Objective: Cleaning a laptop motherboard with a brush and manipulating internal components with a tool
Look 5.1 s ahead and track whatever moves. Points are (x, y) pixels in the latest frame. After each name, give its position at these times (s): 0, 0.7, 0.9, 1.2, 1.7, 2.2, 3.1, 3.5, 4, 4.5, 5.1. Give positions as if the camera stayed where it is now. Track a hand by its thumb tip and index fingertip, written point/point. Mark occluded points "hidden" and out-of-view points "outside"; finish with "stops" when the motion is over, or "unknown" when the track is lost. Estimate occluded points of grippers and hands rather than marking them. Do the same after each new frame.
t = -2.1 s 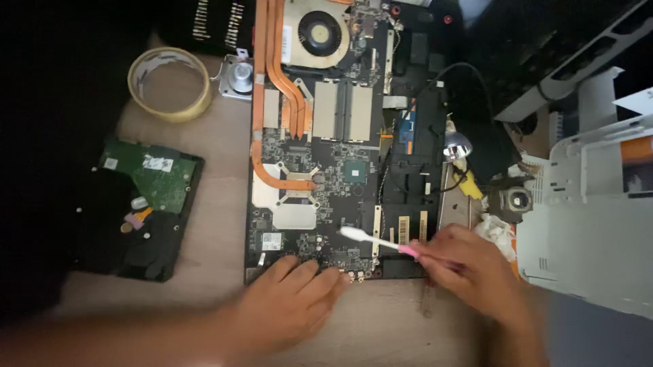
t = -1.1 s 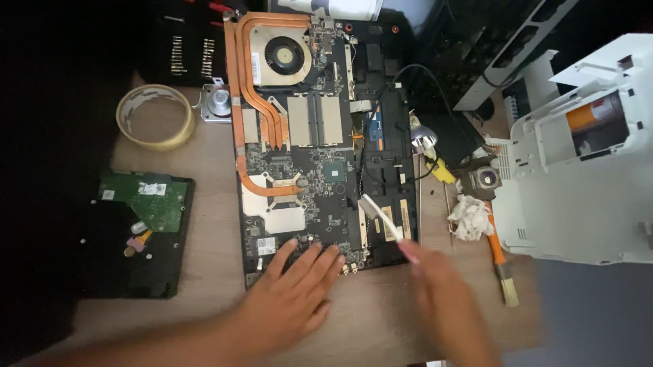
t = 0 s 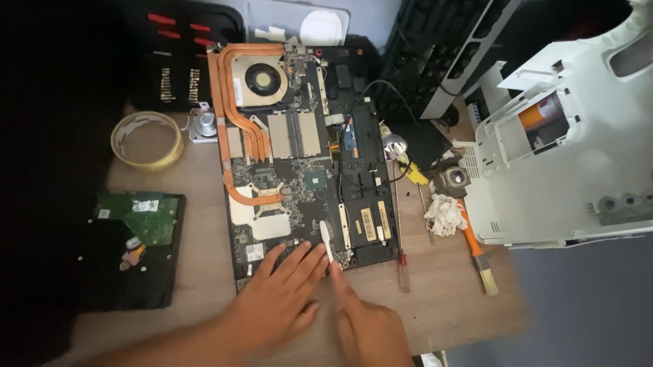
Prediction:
white and pink toothbrush: (331, 258) (328, 245) (333, 264) (328, 247) (327, 244) (330, 241) (334, 254) (336, 263) (336, 260) stops
right hand: (344, 316)/(336, 265) (341, 303)/(332, 252) (346, 318)/(338, 268) (341, 303)/(335, 252) (340, 297)/(332, 251) (343, 293)/(334, 245) (356, 312)/(339, 259) (355, 318)/(345, 267) (360, 318)/(342, 265) (353, 313)/(339, 261) (356, 313)/(339, 262)

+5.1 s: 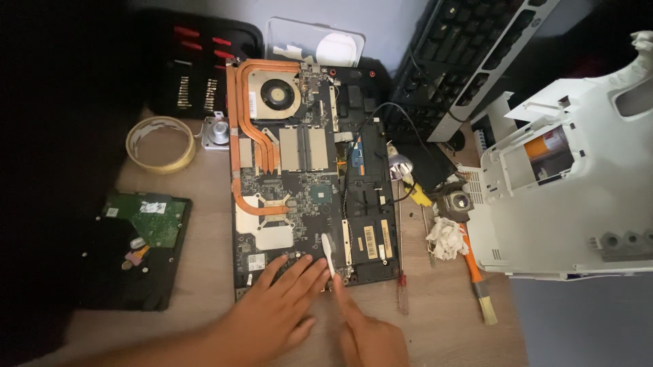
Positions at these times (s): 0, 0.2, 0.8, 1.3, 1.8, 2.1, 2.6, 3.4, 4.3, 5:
white and pink toothbrush: (333, 272) (331, 270) (332, 268) (334, 276) (334, 277) (329, 256) (328, 256) (331, 267) (329, 261) (330, 261)
right hand: (351, 333)/(337, 278) (345, 328)/(335, 276) (346, 323)/(337, 272) (350, 332)/(339, 281) (352, 333)/(340, 283) (341, 307)/(334, 260) (336, 303)/(331, 261) (351, 320)/(338, 273) (343, 310)/(333, 266) (344, 309)/(334, 266)

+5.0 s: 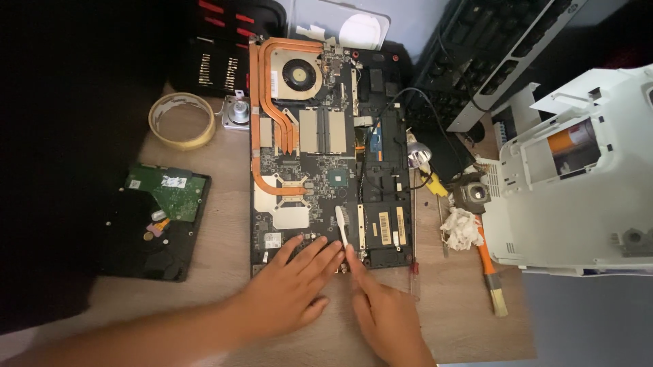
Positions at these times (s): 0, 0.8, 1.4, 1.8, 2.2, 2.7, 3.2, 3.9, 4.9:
white and pink toothbrush: (346, 244) (349, 259) (349, 259) (346, 237) (347, 249) (347, 257) (351, 261) (353, 264) (383, 268)
left hand: (328, 303)/(342, 253) (330, 303)/(341, 254) (331, 302)/(343, 254) (331, 302)/(341, 253) (331, 302)/(343, 254) (335, 307)/(345, 264) (343, 313)/(352, 266) (323, 301)/(335, 256) (332, 285)/(346, 260)
right hand: (359, 291)/(350, 248) (367, 311)/(354, 263) (368, 312)/(354, 267) (360, 287)/(349, 243) (361, 300)/(351, 255) (356, 300)/(352, 262) (351, 304)/(353, 257) (391, 327)/(353, 261) (405, 303)/(383, 263)

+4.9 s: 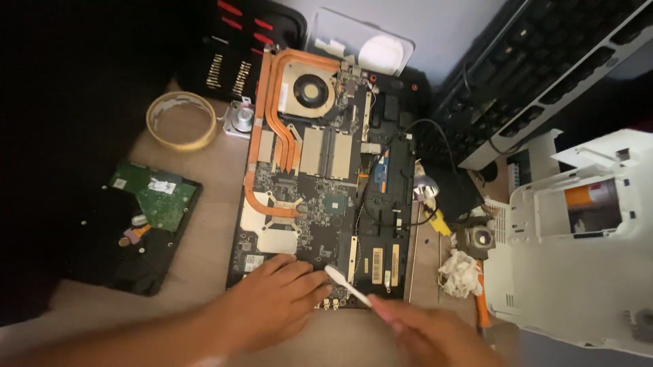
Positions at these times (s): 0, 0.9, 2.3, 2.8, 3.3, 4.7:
white and pink toothbrush: (367, 302) (379, 253) (379, 276) (379, 268) (379, 266) (382, 256)
left hand: (311, 313)/(329, 289) (320, 318)/(334, 288) (326, 318)/(337, 281) (326, 312)/(334, 281) stops
right hand: (385, 344)/(368, 296) (410, 274)/(387, 253) (404, 289)/(381, 269) (401, 285)/(381, 262) (406, 284)/(383, 262) (404, 277)/(385, 256)

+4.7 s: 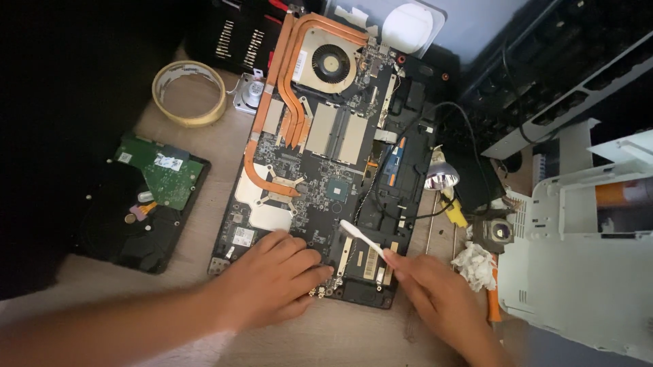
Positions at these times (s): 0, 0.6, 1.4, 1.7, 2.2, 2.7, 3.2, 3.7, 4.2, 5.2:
white and pink toothbrush: (383, 252) (382, 261) (423, 224) (444, 238) (422, 232) (425, 243) stops
left hand: (314, 297)/(328, 271) (315, 297)/(329, 270) (319, 303)/(337, 248) (316, 305)/(343, 264) stops
right hand: (402, 278)/(386, 253) (406, 287)/(388, 261) (432, 244)/(433, 216) (446, 250)/(439, 234) (415, 241)/(411, 213) (413, 247)/(414, 214) (416, 242)/(414, 235) (416, 241)/(418, 227) (414, 245)/(413, 242) (413, 245)/(411, 240)

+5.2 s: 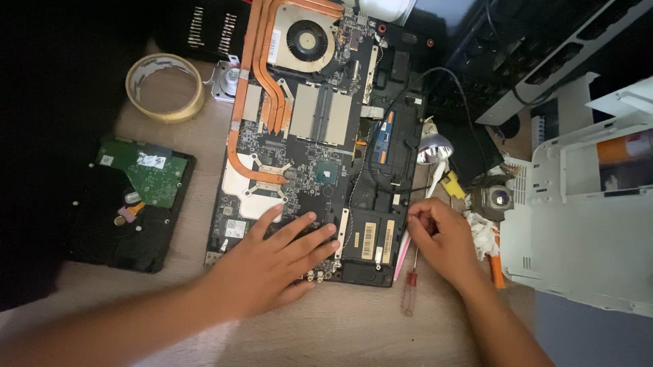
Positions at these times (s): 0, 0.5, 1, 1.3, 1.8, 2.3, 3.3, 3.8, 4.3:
left hand: (312, 287)/(336, 245) (314, 289)/(336, 243) (313, 288)/(336, 244) (314, 287)/(337, 243) (318, 281)/(338, 237) (261, 180)/(206, 131) (265, 173)/(245, 146) (266, 167)/(231, 118) (263, 159)/(246, 130)
right hand: (412, 221)/(410, 216) (412, 221)/(409, 218) (412, 220)/(411, 217) (412, 220)/(410, 219) (413, 213)/(410, 209) (411, 214)/(411, 209) (387, 245)/(394, 224) (329, 293)/(321, 251) (358, 250)/(367, 220)

